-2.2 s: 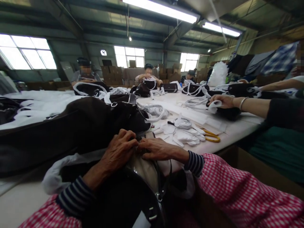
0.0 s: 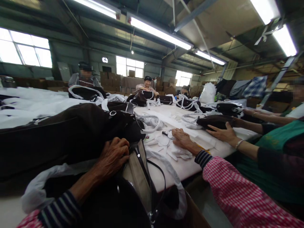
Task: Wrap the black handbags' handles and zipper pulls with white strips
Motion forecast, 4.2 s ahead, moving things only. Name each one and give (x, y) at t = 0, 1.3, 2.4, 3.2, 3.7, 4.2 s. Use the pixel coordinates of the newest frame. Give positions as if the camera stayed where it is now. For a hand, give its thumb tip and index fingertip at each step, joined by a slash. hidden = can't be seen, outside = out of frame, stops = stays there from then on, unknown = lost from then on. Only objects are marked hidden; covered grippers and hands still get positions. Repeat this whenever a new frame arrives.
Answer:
coiled white-wrapped strap: (173, 135) (155, 162) (157, 165) stops
right hand: (176, 140)/(173, 136) (156, 174)/(153, 167) (147, 141)/(147, 143) (139, 130)/(140, 131) (148, 134)/(146, 134) (142, 132)/(144, 133)

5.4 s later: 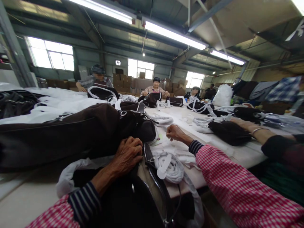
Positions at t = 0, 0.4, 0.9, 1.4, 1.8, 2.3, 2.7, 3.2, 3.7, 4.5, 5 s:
black handbag with white-wrapped handles: (127, 193) (131, 194) (131, 195) (129, 197) (131, 203) (132, 201) (132, 202) (134, 200) stops
right hand: (169, 136)/(168, 137) (181, 142)/(180, 143) (168, 141)/(167, 141) (169, 139)/(167, 140) (167, 156)/(163, 149) (159, 172)/(152, 170) (158, 175)/(146, 168) (165, 163)/(156, 161) (155, 152)/(149, 151) (153, 156)/(152, 159) (147, 152)/(144, 154)

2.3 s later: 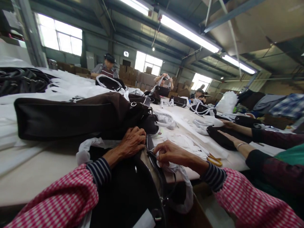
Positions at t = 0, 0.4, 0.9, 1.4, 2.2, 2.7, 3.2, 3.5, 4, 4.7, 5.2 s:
left hand: (144, 145)/(143, 146) (143, 144)/(144, 146) (143, 144)/(143, 145) (144, 144)/(144, 146) (144, 144)/(143, 146) (144, 144)/(146, 145) (144, 144)/(144, 146) (144, 144)/(144, 146) (145, 142)/(148, 141) (144, 142)/(147, 143) (145, 143)/(144, 143)
right hand: (160, 160)/(153, 158) (159, 162)/(147, 155) (166, 153)/(157, 151) (157, 143)/(151, 142) (155, 147)/(153, 149) (149, 142)/(147, 143) (147, 143)/(149, 147) (150, 143)/(155, 150) (142, 144)/(141, 143) (144, 146)/(144, 149) (161, 149)/(161, 153)

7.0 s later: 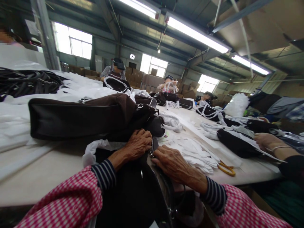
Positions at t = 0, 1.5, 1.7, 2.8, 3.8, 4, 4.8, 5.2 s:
right hand: (153, 160)/(157, 161) (155, 151)/(154, 152) (156, 152)/(155, 153) (156, 153)/(156, 155) (156, 153)/(155, 153) (157, 153)/(156, 151) (156, 152)/(157, 155) (156, 155)/(157, 156)

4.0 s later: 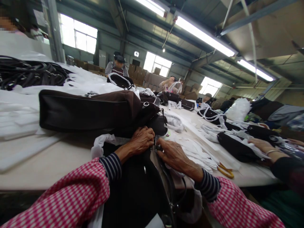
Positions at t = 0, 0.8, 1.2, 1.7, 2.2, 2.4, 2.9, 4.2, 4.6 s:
right hand: (160, 151)/(159, 149) (159, 150)/(160, 153) (158, 152)/(159, 154) (157, 149)/(157, 152) (158, 149)/(159, 153) (158, 149)/(159, 152) (156, 147)/(156, 151) (156, 147)/(155, 148) (164, 144)/(161, 145)

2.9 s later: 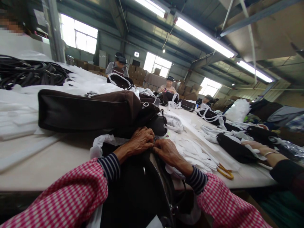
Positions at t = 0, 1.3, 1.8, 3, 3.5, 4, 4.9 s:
black handbag with white-wrapped handles: (141, 181) (137, 179) (139, 182) (154, 157) (149, 158) (142, 177) (148, 167)
left hand: (153, 145)/(152, 146) (152, 145)/(151, 147) (156, 141)/(153, 142) (164, 146)/(158, 147) (161, 143)/(156, 147) (160, 141)/(160, 144) (160, 144)/(155, 148)
right hand: (155, 148)/(156, 151) (156, 148)/(155, 149) (163, 144)/(161, 146) unknown

